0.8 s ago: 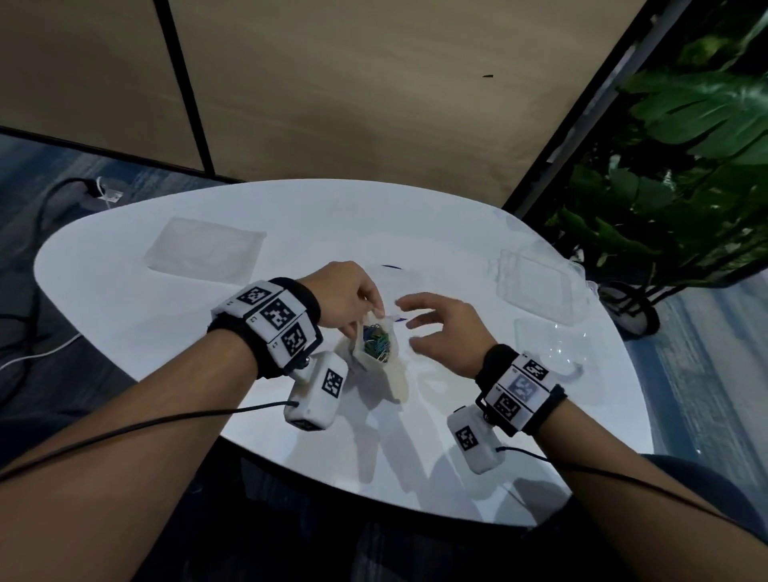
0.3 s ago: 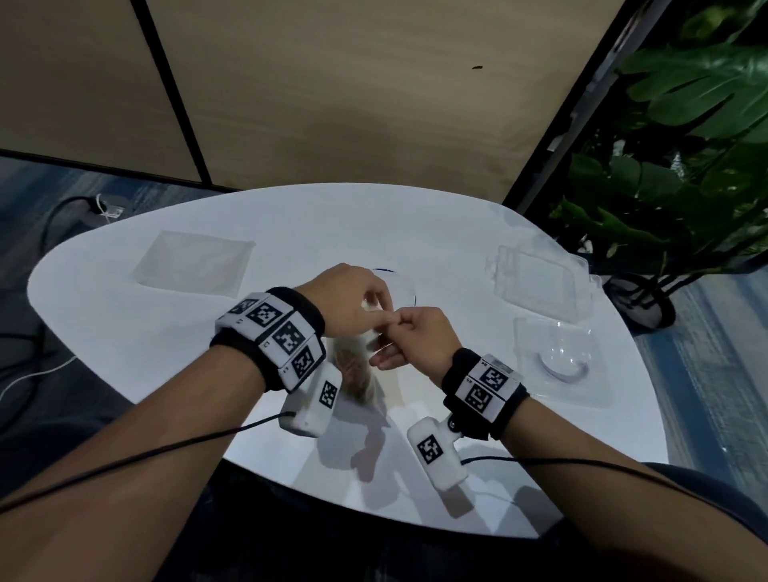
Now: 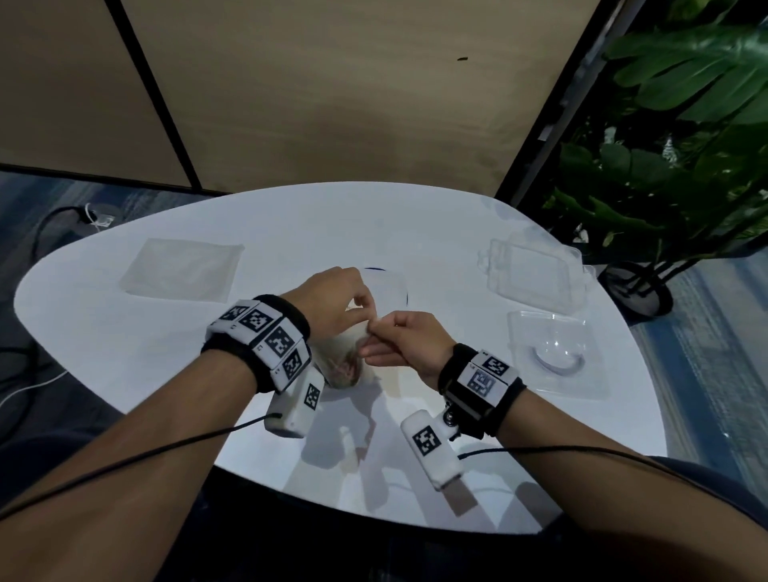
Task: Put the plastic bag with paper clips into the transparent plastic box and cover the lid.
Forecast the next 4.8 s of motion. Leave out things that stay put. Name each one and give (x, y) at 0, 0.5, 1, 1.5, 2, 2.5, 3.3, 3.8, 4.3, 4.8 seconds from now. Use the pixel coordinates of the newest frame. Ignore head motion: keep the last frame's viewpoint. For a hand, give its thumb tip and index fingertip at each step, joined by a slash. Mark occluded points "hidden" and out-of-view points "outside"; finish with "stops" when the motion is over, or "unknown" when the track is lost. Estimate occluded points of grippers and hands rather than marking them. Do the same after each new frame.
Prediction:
plastic bag of colorful paper clips: (343, 358) (360, 337) (361, 328) (361, 328) (361, 328) (361, 328) (361, 328) (361, 328) (361, 328) hidden
empty translucent plastic bag: (182, 270) (182, 270) (197, 270) (333, 238) (346, 299) stops
clear rectangular plastic box: (534, 275) (534, 275) (534, 275) (474, 306) (471, 338) (467, 345) (457, 352) stops
clear plastic lid with round dome: (556, 352) (556, 352) (556, 352) (556, 352) (556, 352) (548, 366) (454, 329) (465, 333) stops
left hand: (374, 311)/(371, 317) (327, 287)/(326, 293) (249, 289)/(242, 289) (320, 246)/(330, 244) (434, 327)/(453, 337) (436, 330)/(469, 310) (405, 319)/(399, 304) (425, 335)/(411, 305) (418, 345)/(412, 328) (419, 339)/(411, 322)
right hand: (370, 322)/(371, 334) (410, 306)/(408, 313) (512, 320)/(517, 297) (463, 347)/(454, 333) (564, 356)/(593, 321) (560, 376)/(599, 354) (493, 348)/(488, 347) (518, 347)/(516, 330) (497, 353)/(505, 351) (523, 326)/(531, 328)

